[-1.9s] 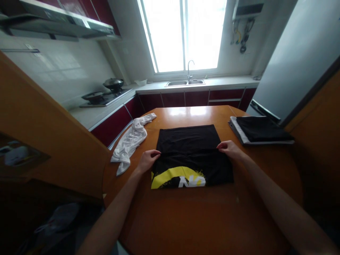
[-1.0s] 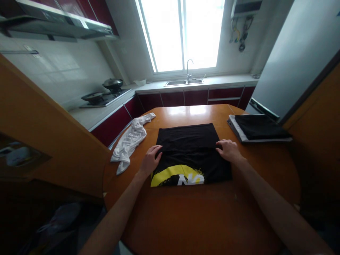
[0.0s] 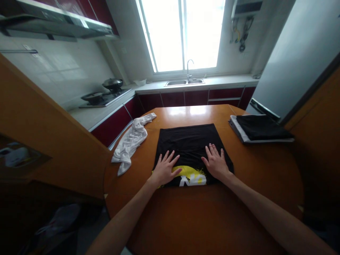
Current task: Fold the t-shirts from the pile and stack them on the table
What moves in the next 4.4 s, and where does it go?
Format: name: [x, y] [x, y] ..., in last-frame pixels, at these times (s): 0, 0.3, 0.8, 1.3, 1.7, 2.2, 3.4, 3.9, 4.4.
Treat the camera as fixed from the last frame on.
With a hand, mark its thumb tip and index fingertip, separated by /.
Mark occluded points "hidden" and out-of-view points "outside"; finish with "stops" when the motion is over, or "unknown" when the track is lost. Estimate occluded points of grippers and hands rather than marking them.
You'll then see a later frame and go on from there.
left hand: [181, 169]/[181, 156] [187, 177]/[187, 160] [186, 175]/[186, 159] [174, 164]/[173, 152] [186, 174]/[187, 159] [187, 174]/[187, 159] [182, 166]/[183, 156] [162, 162]/[165, 155] [158, 187]/[162, 175]
right hand: [202, 157]/[204, 147] [192, 170]/[193, 157] [200, 163]/[203, 152] [206, 157]/[210, 148] [198, 164]/[198, 152] [192, 165]/[193, 155] [199, 159]/[202, 149] [213, 155]/[211, 144] [221, 176]/[216, 163]

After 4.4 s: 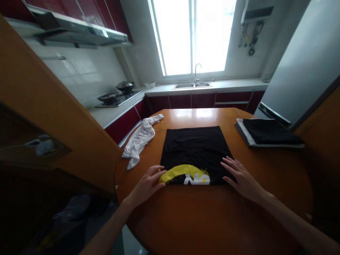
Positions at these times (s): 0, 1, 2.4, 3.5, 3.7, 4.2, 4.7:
black printed t-shirt: [195, 155] [196, 155] [196, 167] stops
left hand: [164, 182]/[168, 171] [161, 180]/[165, 177] [166, 151]/[165, 152] [193, 165]/[193, 155] [194, 163]/[193, 153] [186, 158]/[185, 150] [180, 154]/[178, 148]
right hand: [225, 176]/[220, 163] [237, 179]/[232, 178] [222, 145]/[221, 145] [199, 163]/[199, 153] [202, 157]/[202, 147] [207, 154]/[210, 146] [212, 152]/[215, 145]

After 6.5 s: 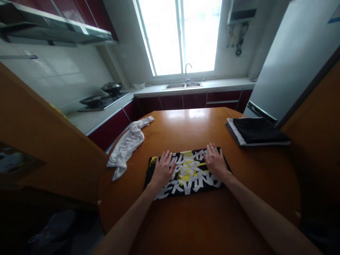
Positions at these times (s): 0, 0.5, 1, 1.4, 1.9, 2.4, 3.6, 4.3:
left hand: [176, 163]/[173, 154] [186, 176]/[188, 164] [184, 171]/[182, 160] [173, 165]/[168, 155] [185, 172]/[184, 161] stops
right hand: [205, 155]/[207, 146] [194, 169]/[191, 157] [203, 158]/[207, 148] [207, 156]/[211, 147] [197, 163]/[198, 153] [203, 158]/[206, 149] [220, 159]/[222, 159] [221, 160]/[220, 156]

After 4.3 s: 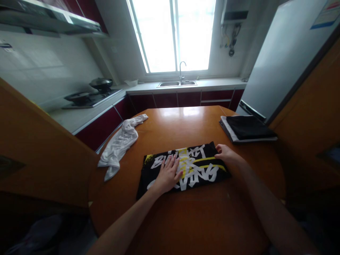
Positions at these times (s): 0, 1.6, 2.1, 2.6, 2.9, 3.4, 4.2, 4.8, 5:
black printed t-shirt: [182, 168] [181, 170] [183, 170] [187, 169] [189, 169] [193, 169] [203, 163] [206, 162] [206, 162]
right hand: [215, 157]/[214, 153] [205, 154]/[207, 146] [199, 153]/[196, 148] [179, 170]/[175, 170] [175, 173]/[172, 168] [185, 161]/[181, 153] [210, 153]/[205, 138] [219, 156]/[212, 143] [218, 155]/[211, 143]

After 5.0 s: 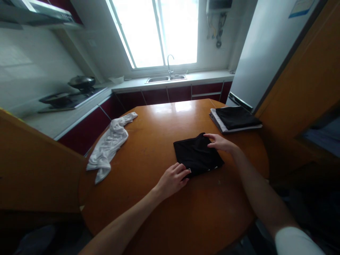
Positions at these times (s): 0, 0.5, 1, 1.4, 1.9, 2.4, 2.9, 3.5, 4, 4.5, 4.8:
black printed t-shirt: [197, 154] [196, 153] [196, 154] [196, 155] [194, 157] [195, 155] [196, 153] [197, 153] [197, 155] [219, 140] [242, 120]
left hand: [188, 177]/[192, 173] [185, 177]/[189, 175] [185, 174]/[189, 174] [185, 171]/[186, 171] [191, 153]/[189, 143] [197, 161]/[196, 148] [200, 166]/[204, 153] [201, 167]/[204, 155] [183, 144]/[187, 145] [195, 145]/[196, 144] [226, 130]/[221, 124]
right hand: [208, 147]/[202, 135] [204, 144]/[199, 132] [206, 146]/[202, 136] [207, 145]/[203, 136] [193, 144]/[195, 136] [196, 143]/[196, 135] [215, 136]/[212, 136] [204, 146]/[207, 148] [203, 141]/[201, 139] [219, 125]/[215, 118] [244, 100]/[241, 94]

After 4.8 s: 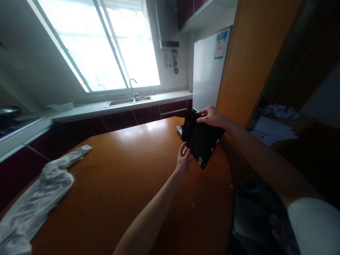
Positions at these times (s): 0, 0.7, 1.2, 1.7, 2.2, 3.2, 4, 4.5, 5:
black printed t-shirt: [201, 137] [198, 127] [199, 131] [195, 133] [196, 131] stops
crumpled white t-shirt: [40, 197] [40, 197] [40, 197] [40, 197] [40, 197] [40, 197] [40, 197] [40, 197] [21, 212]
left hand: [190, 148]/[186, 142] [190, 129]/[187, 123] [190, 131]/[187, 126] [161, 146]/[162, 142] [131, 169]/[133, 164] [139, 184]/[140, 174] [138, 184]/[139, 174] [138, 185]/[140, 175] [69, 197]/[63, 196]
right hand: [196, 121]/[194, 116] [202, 115]/[202, 113] [202, 122]/[203, 118] [195, 122]/[197, 120] [203, 127]/[203, 124] [152, 172]/[154, 163] stops

